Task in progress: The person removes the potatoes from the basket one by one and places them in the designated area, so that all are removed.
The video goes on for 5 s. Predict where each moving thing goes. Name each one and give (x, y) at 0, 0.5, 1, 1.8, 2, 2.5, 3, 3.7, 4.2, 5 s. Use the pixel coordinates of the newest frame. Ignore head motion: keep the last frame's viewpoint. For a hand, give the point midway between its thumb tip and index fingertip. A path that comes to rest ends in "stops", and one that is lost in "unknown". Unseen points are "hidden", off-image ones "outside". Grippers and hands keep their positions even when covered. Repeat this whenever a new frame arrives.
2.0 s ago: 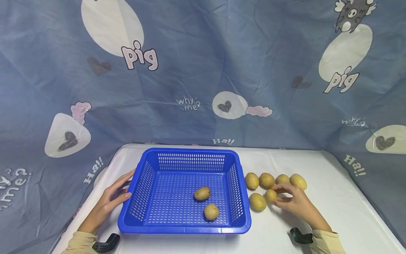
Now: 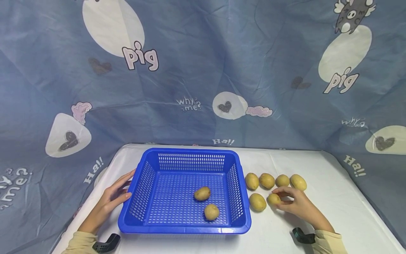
right hand: (269, 199) (269, 199) (272, 194) (264, 182) (260, 180) (248, 174) (233, 171) (208, 176) (198, 185) (196, 193)

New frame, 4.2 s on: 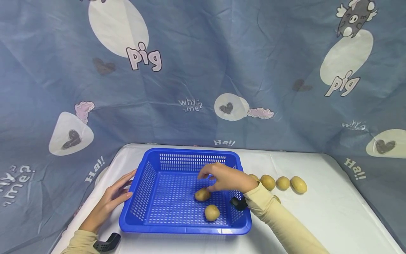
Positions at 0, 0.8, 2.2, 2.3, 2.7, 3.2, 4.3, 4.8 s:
brownish oval potato: (202, 195) (203, 194) (204, 193) (203, 192) (202, 189) (202, 185) (207, 179) (214, 178)
right hand: (199, 186) (197, 194) (197, 195) (196, 194) (196, 191) (196, 186) (201, 181) (209, 178)

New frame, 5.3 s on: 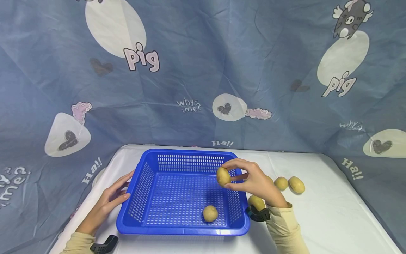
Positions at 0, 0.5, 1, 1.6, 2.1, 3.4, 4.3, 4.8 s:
brownish oval potato: (223, 177) (236, 178) (248, 180) (263, 185) (274, 191) (288, 200) stops
right hand: (219, 177) (232, 178) (244, 179) (260, 185) (270, 190) (283, 200) stops

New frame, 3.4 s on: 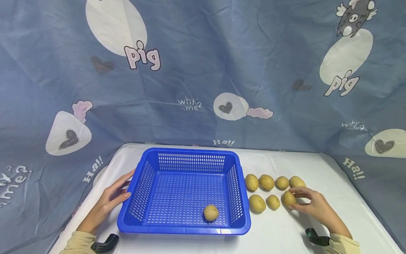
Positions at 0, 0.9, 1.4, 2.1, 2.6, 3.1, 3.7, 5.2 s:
right hand: (284, 199) (283, 198) (283, 198) (283, 198) (285, 193) (280, 191) (271, 181) (221, 177)

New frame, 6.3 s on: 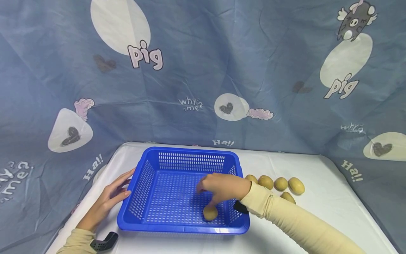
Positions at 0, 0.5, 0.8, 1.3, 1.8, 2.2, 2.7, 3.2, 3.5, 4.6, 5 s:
round yellow potato: (211, 213) (210, 215) (210, 216) (208, 216) (202, 208) (202, 200) (203, 193) (206, 188) (211, 185) (235, 181) (246, 182)
right hand: (198, 202) (205, 215) (207, 214) (205, 216) (197, 211) (195, 203) (197, 196) (200, 191) (204, 187) (229, 182) (240, 183)

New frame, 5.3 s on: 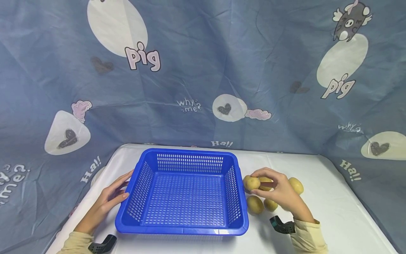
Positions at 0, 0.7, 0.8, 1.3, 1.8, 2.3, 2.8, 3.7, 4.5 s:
round yellow potato: (253, 184) (273, 189) (275, 189) (286, 193) (296, 198) (304, 201) (303, 202) (303, 204) hidden
right hand: (248, 185) (267, 188) (269, 188) (280, 192) (292, 196) (297, 199) (298, 198) (298, 202) unknown

